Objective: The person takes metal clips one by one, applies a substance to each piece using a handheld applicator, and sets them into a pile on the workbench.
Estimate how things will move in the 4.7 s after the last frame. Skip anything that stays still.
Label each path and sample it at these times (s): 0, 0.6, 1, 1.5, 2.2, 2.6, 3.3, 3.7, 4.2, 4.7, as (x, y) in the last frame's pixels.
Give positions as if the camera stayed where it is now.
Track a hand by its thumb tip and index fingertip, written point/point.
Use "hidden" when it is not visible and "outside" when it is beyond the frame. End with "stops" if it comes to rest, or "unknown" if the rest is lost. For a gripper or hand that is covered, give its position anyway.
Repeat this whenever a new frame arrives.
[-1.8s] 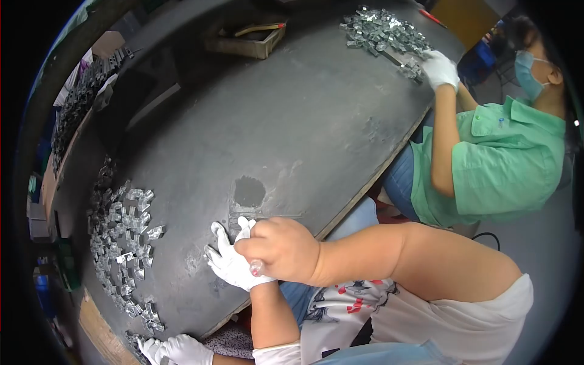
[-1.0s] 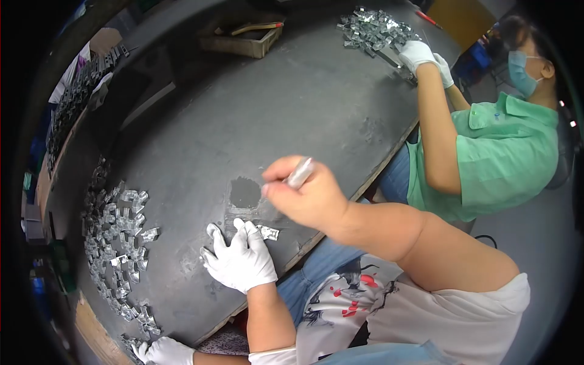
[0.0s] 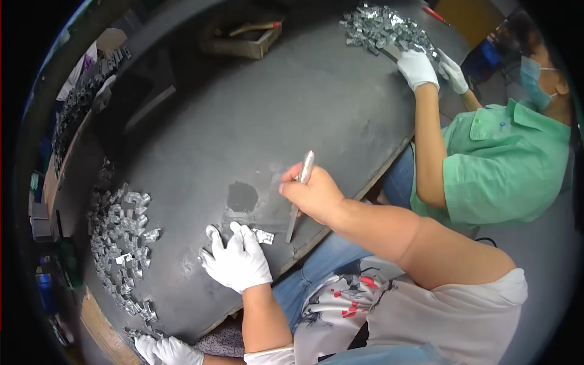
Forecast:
metal hand file (applicator): (299, 194) (261, 281) (345, 194) (365, 209) (312, 223) (306, 223) (327, 205) (336, 201) (326, 216) (329, 215)
left hand: (242, 229)/(236, 229) (243, 230)/(236, 228) (240, 231)/(233, 231) (240, 251)/(226, 246) (241, 251)/(227, 249) (239, 252)/(227, 250) (235, 252)/(241, 264) stops
right hand: (278, 185)/(280, 181) (254, 270)/(253, 261) (314, 195)/(317, 184) (334, 223)/(333, 198) (280, 237)/(287, 219) (276, 239)/(283, 218) (291, 212)/(298, 199) (303, 212)/(308, 195) (294, 230)/(301, 211) (295, 229)/(302, 210)

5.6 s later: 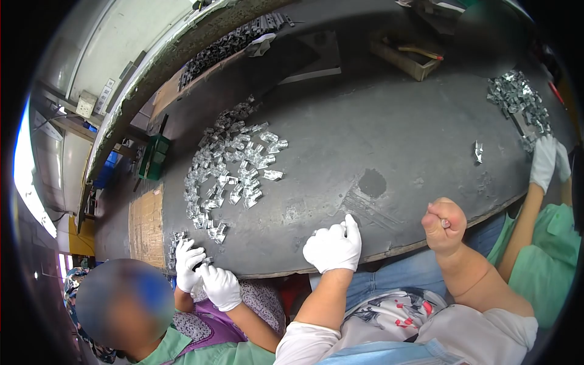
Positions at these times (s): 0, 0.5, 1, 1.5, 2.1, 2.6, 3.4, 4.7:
metal hand file (applicator): (444, 224) (434, 226) hidden hidden (453, 203) (441, 197) (412, 215) (425, 187)
shiny metal clip: (478, 151) (478, 151) (482, 150) (399, 194) (413, 209) (402, 213) hidden (393, 214)
left hand: (345, 220)/(341, 234) (353, 221)/(339, 230) (351, 221)/(340, 232) (353, 220)/(340, 232) (380, 212)/(372, 207) (379, 205)/(371, 201) stops
right hand: (417, 222)/(428, 209) (413, 223)/(422, 214) (477, 155)/(482, 151) (411, 199)/(404, 193) (431, 197)/(438, 195) (421, 192)/(423, 181) (398, 208)/(395, 199) (416, 179)/(415, 172)

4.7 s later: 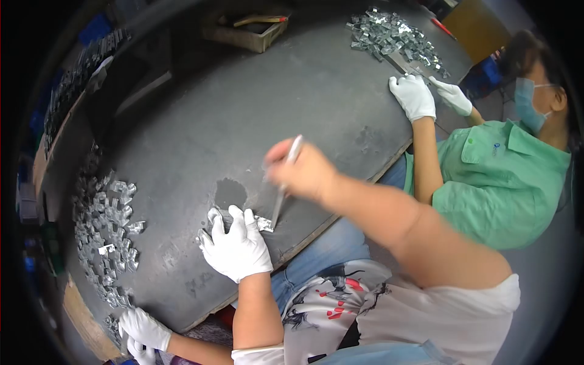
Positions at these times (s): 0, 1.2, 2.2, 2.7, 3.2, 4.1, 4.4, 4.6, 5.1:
metal hand file (applicator): (286, 181) (234, 289) hidden hidden (336, 199) (271, 201) (263, 227) (275, 203) (257, 286)
shiny metal clip: (262, 224) (262, 223) (180, 246) stops
shiny metal clip: hidden hidden (314, 108) (252, 195) (262, 231) (260, 239) stops
left hand: (247, 217)/(233, 211) (249, 221)/(237, 211) (198, 242)/(210, 223) (204, 248)/(213, 229) (247, 215)/(233, 209) (242, 232)/(229, 226) (243, 231)/(232, 228) (239, 232)/(230, 231) (242, 230)/(231, 221)
right hand: (270, 177)/(266, 168) (231, 281)/(225, 270) (317, 119)/(322, 113) (252, 205)/(250, 190) (299, 209)/(306, 197) (242, 211)/(239, 198) (239, 228)/(230, 214) (247, 217)/(242, 200) (238, 281)/(233, 268)

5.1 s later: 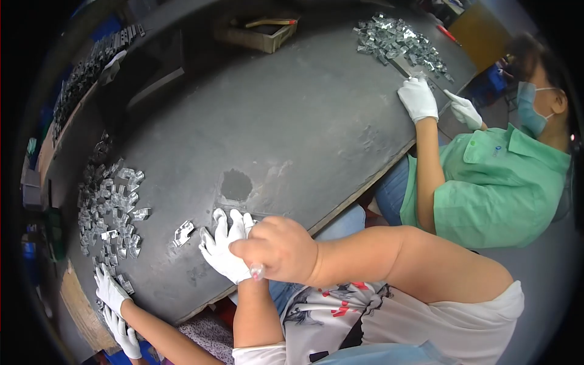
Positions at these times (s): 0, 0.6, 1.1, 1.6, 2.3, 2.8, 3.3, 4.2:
metal hand file (applicator): (257, 270) (305, 180) (253, 267) (347, 208) (335, 202) (290, 192) (298, 188) (312, 182)
shiny metal clip: hidden hidden hidden hidden hidden (357, 99) (298, 120) (284, 213)
left hand: (246, 221)/(236, 212) (243, 217)/(234, 215) (246, 223)/(236, 216) (245, 219)/(232, 213) (235, 234)/(220, 228) (247, 238)/(232, 234) (237, 231)/(224, 229) (244, 226)/(230, 221)
right hand: (239, 263)/(235, 250) (281, 170)/(283, 161) (238, 291)/(234, 278) (314, 197)/(317, 191) (304, 194)/(309, 185) (278, 193)/(275, 181) (305, 134)/(299, 128) (285, 190)/(284, 174)

